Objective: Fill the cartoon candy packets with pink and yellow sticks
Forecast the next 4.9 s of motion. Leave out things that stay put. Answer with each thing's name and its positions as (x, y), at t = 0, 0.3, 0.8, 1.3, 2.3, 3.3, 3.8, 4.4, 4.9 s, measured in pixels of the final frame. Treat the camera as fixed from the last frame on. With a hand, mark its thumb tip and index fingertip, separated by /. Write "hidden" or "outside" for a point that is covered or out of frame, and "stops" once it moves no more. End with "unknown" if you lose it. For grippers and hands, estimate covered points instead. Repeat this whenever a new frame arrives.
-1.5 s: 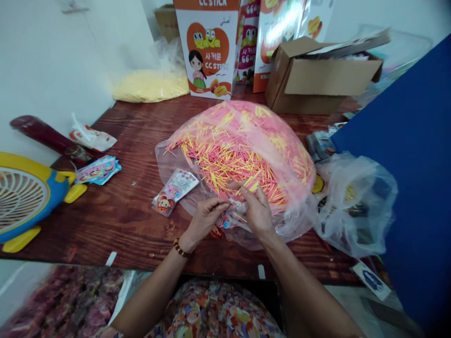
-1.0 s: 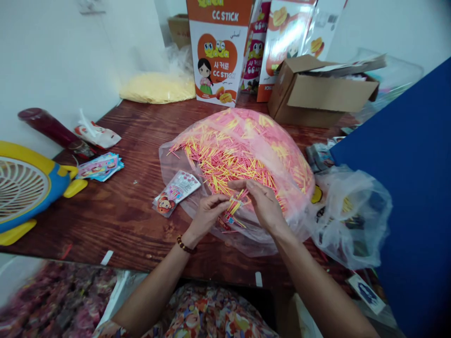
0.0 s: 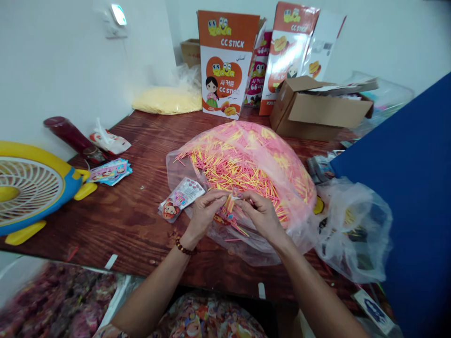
clear cartoon candy packet: (226, 210) (227, 210) (226, 215) (223, 222) (204, 219) (203, 211) (205, 213) stops
bunch of pink and yellow sticks: (229, 205) (230, 201) (226, 205) (225, 212) (208, 211) (205, 205) (207, 206) stops
bunch of pink and yellow sticks: hidden hidden hidden hidden hidden hidden (238, 223) (229, 219) (231, 221)
left hand: (225, 198)/(229, 195) (227, 202)/(229, 196) (226, 211)/(223, 214) (226, 221)/(225, 216) (199, 222)/(197, 215) (198, 218)/(199, 210) (201, 204)/(203, 205) (226, 233)/(228, 231) (185, 188)/(183, 184)
right hand: (238, 199)/(239, 203) (238, 196)/(242, 203) (226, 204)/(232, 207) (229, 198)/(227, 200) (212, 206)/(216, 211) (232, 212)/(232, 209) (249, 221)/(249, 222) (238, 224)/(235, 222) (239, 226)/(236, 225)

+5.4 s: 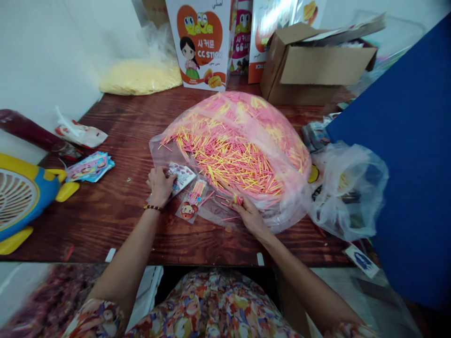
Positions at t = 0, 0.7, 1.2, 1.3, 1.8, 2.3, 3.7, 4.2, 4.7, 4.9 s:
clear cartoon candy packet: (178, 179) (174, 185) (191, 220) (207, 230) (210, 238) (216, 233) (196, 210) (185, 211) (196, 196) (196, 196)
bunch of pink and yellow sticks: (237, 199) (238, 204) (245, 196) (247, 194) (227, 196) (250, 182) (211, 201) (197, 201) (198, 191) (198, 191)
left hand: (175, 175)/(168, 170) (166, 170)/(165, 170) (198, 193)/(195, 193) (216, 203)/(211, 205) (224, 208)/(218, 216) (226, 205)/(225, 211) (208, 190)/(212, 189) (202, 209)/(200, 206) (177, 188)/(174, 182) (176, 179)/(168, 175)
right hand: (234, 203)/(233, 203) (233, 205)/(231, 207) (241, 191)/(238, 190) (242, 188)/(240, 187) (226, 203)/(217, 192) (249, 175)/(247, 176) (226, 189)/(229, 194) (208, 193)/(211, 197) (214, 183)/(215, 183) (250, 186)/(246, 188)

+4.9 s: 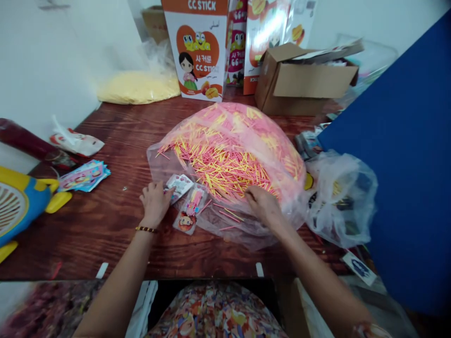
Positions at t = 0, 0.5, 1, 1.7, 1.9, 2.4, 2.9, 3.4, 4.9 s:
clear cartoon candy packet: (178, 188) (178, 188) (178, 198) (167, 199) (181, 217) (196, 232) (206, 242) (209, 240) (204, 217)
bunch of pink and yellow sticks: hidden hidden hidden (263, 182) (245, 198) (232, 207) (222, 202) (232, 193) (217, 206)
left hand: (172, 188)/(164, 184) (172, 187)/(168, 184) (167, 183)/(166, 185) (160, 182)/(161, 180) (176, 193)/(174, 191) (201, 210)/(198, 210) (216, 215)/(212, 220) (216, 218)/(215, 225) (215, 203)/(218, 201)
right hand: (247, 195)/(243, 196) (268, 196)/(267, 197) (267, 194)/(265, 193) (258, 183)/(261, 190) (242, 195)/(241, 197) (228, 210)/(224, 210) (223, 207)/(220, 208) (229, 197)/(230, 201) (226, 193)/(219, 191)

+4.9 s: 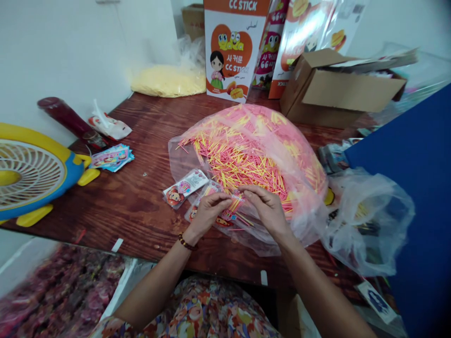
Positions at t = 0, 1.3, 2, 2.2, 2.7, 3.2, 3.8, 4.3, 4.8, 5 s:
clear cartoon candy packet: (228, 212) (222, 212) (222, 215) (220, 216) (221, 217) (208, 217) (201, 204) (212, 202) stops
clear cartoon candy packet: (185, 189) (185, 189) (185, 189) (185, 189) (185, 189) (185, 189) (185, 189) (185, 189) (197, 182) (187, 185)
bunch of pink and yellow sticks: (233, 205) (227, 201) (227, 202) (226, 200) (224, 202) (214, 201) (208, 194) stops
left hand: (232, 201)/(234, 200) (230, 210)/(231, 208) stops
right hand: (245, 193)/(238, 191) (236, 188)/(244, 199) (240, 194)/(236, 199) (236, 188)/(235, 192) (247, 162)/(248, 166) (219, 203)/(220, 204) (213, 192)/(215, 198) (251, 216)/(250, 218) (242, 218)/(239, 214) (245, 215)/(240, 212)

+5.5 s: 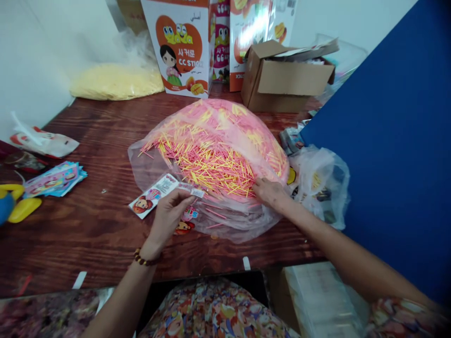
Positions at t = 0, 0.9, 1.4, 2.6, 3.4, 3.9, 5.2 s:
clear cartoon candy packet: (188, 211) (184, 224) (181, 227) (193, 241) (192, 236) (196, 222) (176, 196)
bunch of pink and yellow sticks: hidden (247, 178) (227, 201) (210, 199) (219, 192) (204, 207) (184, 183)
left hand: (194, 199)/(191, 200) (189, 208)/(186, 208) (186, 209)/(183, 209) (205, 215)/(202, 221) (203, 210)/(205, 213) (204, 203)/(204, 201) (173, 183)/(181, 178)
right hand: (257, 191)/(254, 193) (244, 181)/(249, 185) (223, 204)/(221, 203) (209, 205)/(205, 205) (213, 189)/(207, 190) (209, 186)/(201, 184) (187, 185)/(193, 181)

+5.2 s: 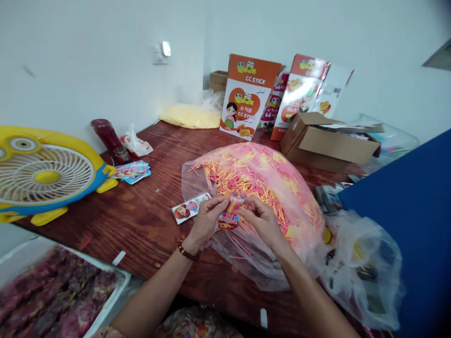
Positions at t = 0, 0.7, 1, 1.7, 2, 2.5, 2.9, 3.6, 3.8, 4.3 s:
clear cartoon candy packet: (230, 214) (226, 221) (212, 239) (208, 227) stops
clear cartoon candy packet: (191, 207) (191, 207) (191, 207) (191, 207) (191, 207) (200, 205) (195, 206) (186, 207) stops
bunch of pink and yellow sticks: (233, 206) (228, 212) (216, 230) (212, 219) stops
bunch of pink and yellow sticks: hidden hidden hidden hidden hidden hidden hidden (289, 214) (274, 219) (261, 230)
left hand: (229, 202)/(233, 201) (231, 219)/(229, 221) (218, 237)/(216, 240) (199, 216)/(198, 210) (198, 204)/(194, 197) (197, 198)/(194, 199) unknown
right hand: (240, 208)/(242, 207) (231, 213)/(233, 217) (219, 232)/(225, 240) (243, 224)/(241, 225) (294, 238)/(290, 238) (288, 232)/(282, 231) (287, 227)/(283, 230) (285, 214)/(283, 216) (270, 217)/(270, 222) (256, 230)/(253, 232)

